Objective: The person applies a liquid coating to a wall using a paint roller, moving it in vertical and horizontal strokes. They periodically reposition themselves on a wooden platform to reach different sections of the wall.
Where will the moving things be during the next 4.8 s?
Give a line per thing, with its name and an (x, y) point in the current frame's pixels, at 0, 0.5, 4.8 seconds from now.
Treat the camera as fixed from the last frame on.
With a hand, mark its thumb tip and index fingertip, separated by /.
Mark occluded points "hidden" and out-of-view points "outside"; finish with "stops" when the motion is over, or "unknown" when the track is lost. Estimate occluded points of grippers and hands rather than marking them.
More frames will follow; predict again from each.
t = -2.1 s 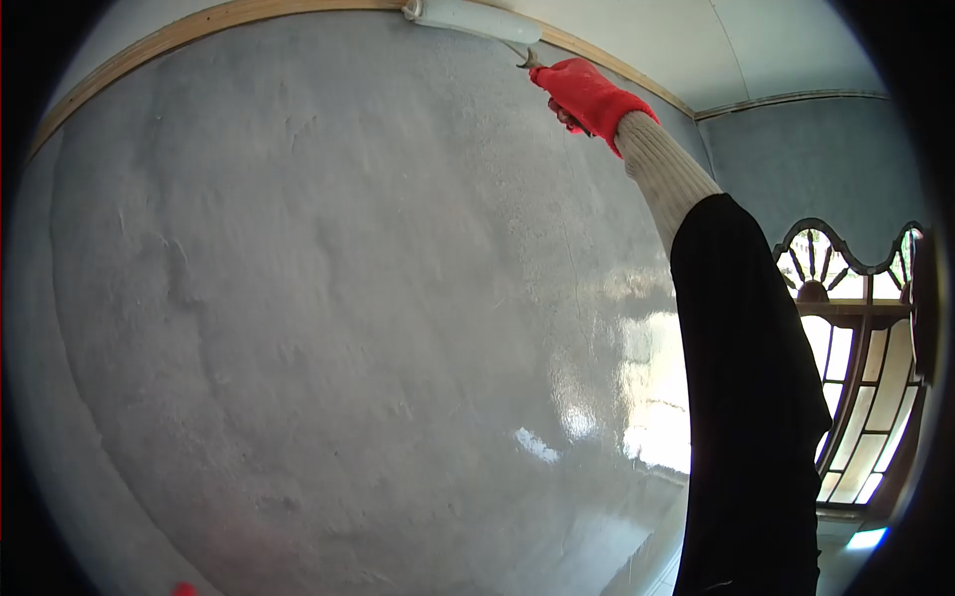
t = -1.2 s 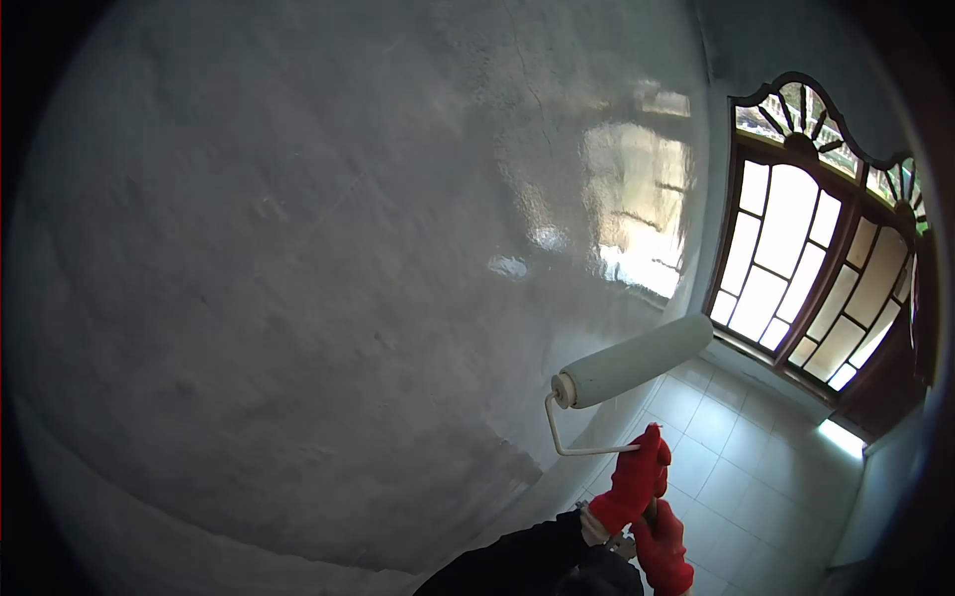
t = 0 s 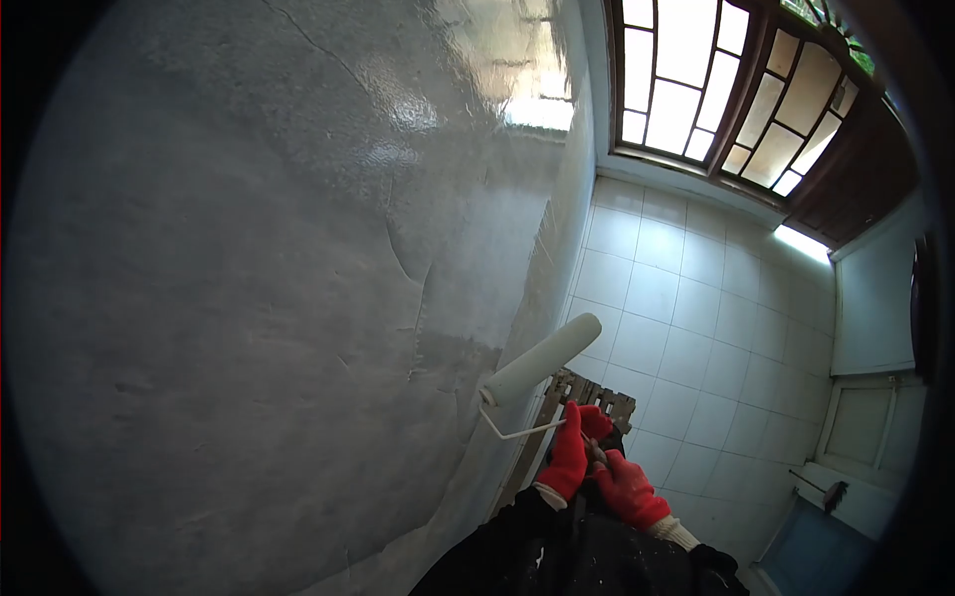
paint roller: (542, 359) (523, 366) hidden

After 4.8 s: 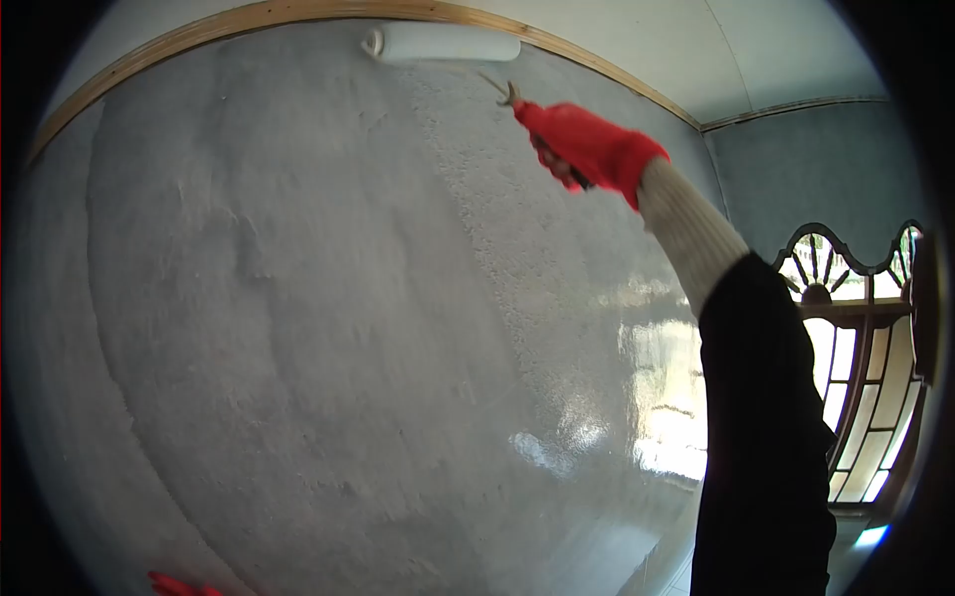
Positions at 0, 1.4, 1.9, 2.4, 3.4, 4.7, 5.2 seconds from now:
paint roller: (445, 43) outside outside outside (545, 435) (488, 181) (597, 566)
left hand: (205, 584)/(163, 569) (212, 543)/(183, 491) unknown
right hand: (518, 102)/(554, 147) outside unknown

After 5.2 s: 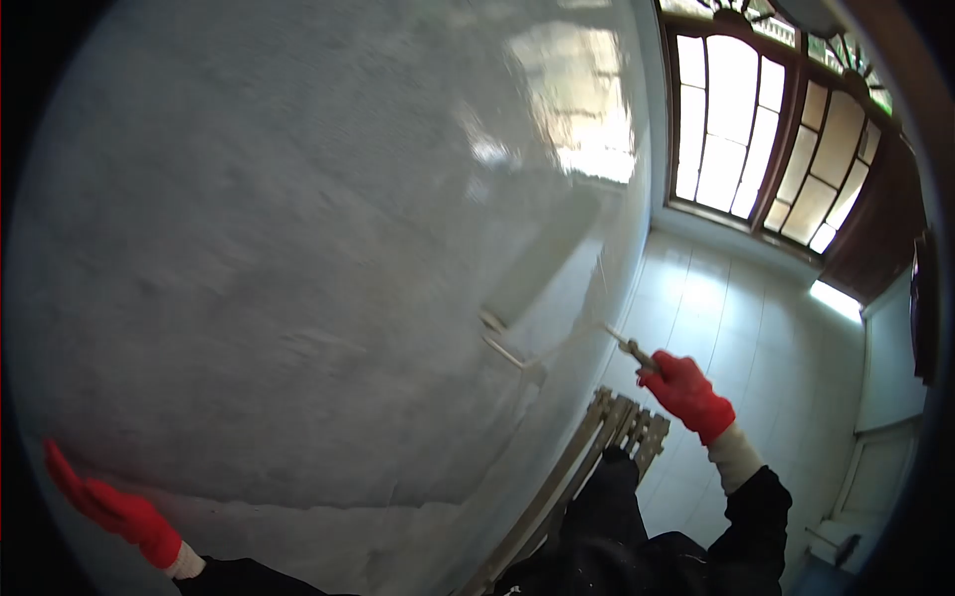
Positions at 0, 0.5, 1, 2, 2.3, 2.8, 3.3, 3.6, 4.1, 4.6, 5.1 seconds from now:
paint roller: (543, 259) (557, 390) (546, 379) (343, 145) hidden hidden hidden (430, 251) (552, 435) (533, 412) (513, 398)
left hand: (83, 478)/(51, 436) (104, 484)/(71, 434) (101, 478)/(68, 419) (98, 490)/(56, 444) (98, 493)/(57, 446) (93, 489)/(60, 450) (92, 502)/(54, 452) (97, 524)/(54, 469) (118, 518)/(74, 472) (150, 501)/(107, 448) (137, 518)/(92, 464)
right hand: (642, 369)/(651, 375) (593, 428)/(604, 427) (595, 413)/(606, 411) (503, 294)/(516, 296) (225, 3)/(285, 39) unknown

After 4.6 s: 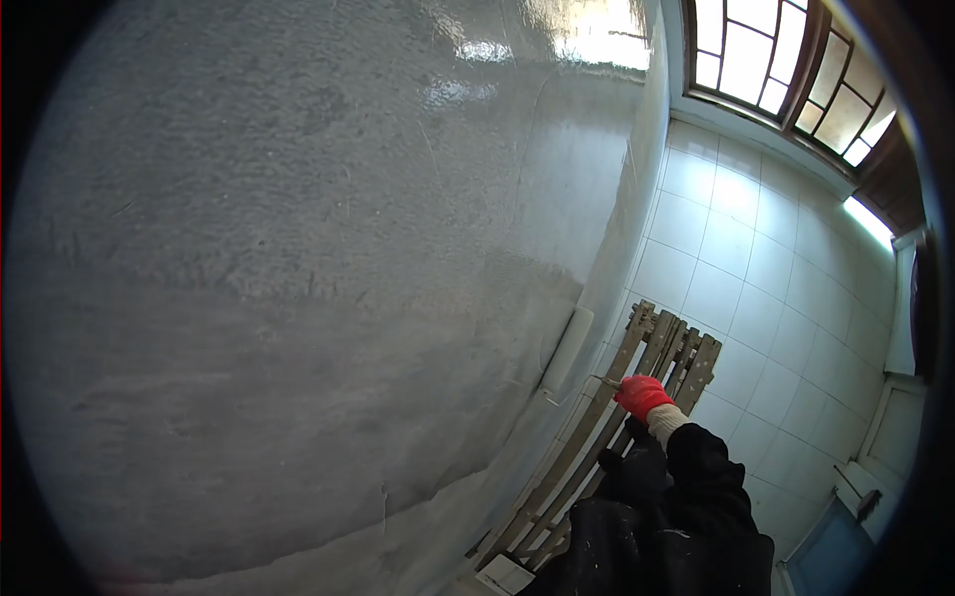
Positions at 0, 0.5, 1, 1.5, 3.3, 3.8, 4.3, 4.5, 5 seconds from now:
paint roller: (567, 349) (540, 343) (390, 291) hidden (573, 357) (568, 345) (563, 337) (544, 331) (329, 256)
right hand: (613, 396)/(626, 389) (628, 414)/(648, 404) (577, 455)/(610, 427) (398, 551)/(472, 493) (658, 448)/(679, 439) unknown

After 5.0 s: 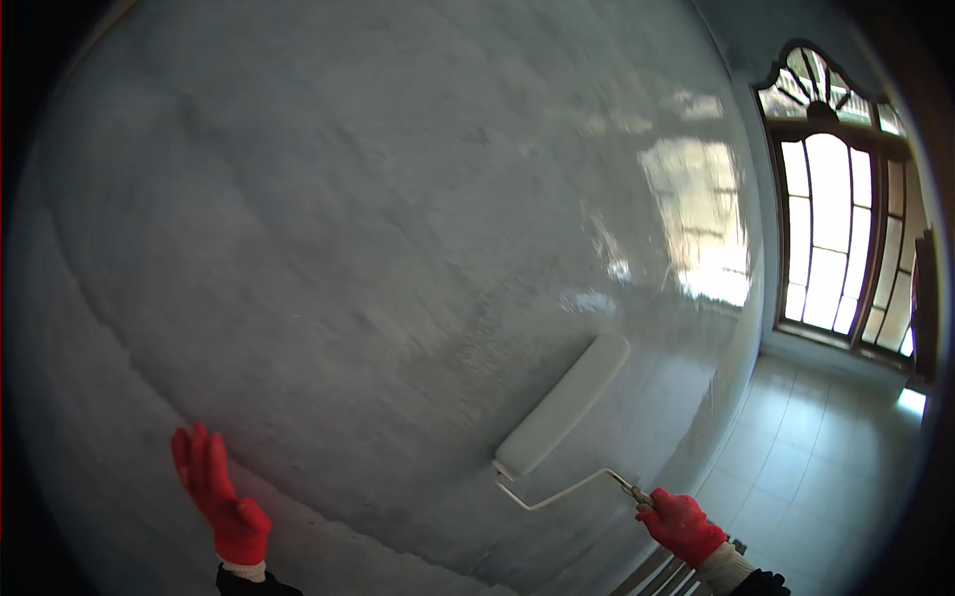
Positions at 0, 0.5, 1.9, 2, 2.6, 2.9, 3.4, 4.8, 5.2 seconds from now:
paint roller: (563, 404) (294, 100) (605, 491) (606, 528) (588, 557) (583, 550) (549, 518) hidden hidden
left hand: (247, 493)/(207, 432) (255, 492)/(224, 432) (203, 509)/(171, 444) (202, 507)/(171, 448) (213, 496)/(180, 440) (231, 502)/(194, 447) (219, 510)/(183, 440) (187, 516)/(166, 457) (192, 506)/(172, 453)
right hand: (637, 508)/(654, 509) (463, 238)/(498, 264) (663, 579)/(681, 575) (653, 592)/(669, 587) (612, 595)/(620, 594) outside (601, 593)/(620, 591) (66, 113)/(92, 113) unknown

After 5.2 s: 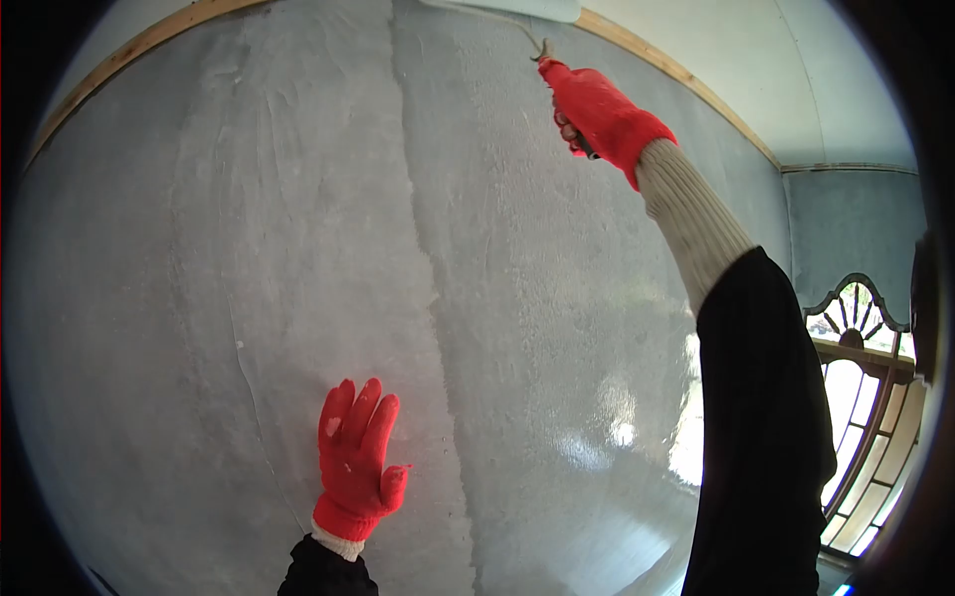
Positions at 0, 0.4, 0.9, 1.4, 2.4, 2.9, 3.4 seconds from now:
paint roller: (504, 6) (622, 360) outside outside (503, 574) (506, 421) (389, 46)
left hand: (409, 457)/(389, 397) (415, 457)/(401, 394) (303, 482)/(302, 420) (349, 479)/(335, 430) (347, 507)/(336, 438) (318, 559)/(310, 490) (291, 507)/(284, 441)
right hand: (545, 64)/(569, 106) (682, 517)/(681, 523) outside outside outside (533, 578)/(542, 583) (454, 183)/(484, 250)

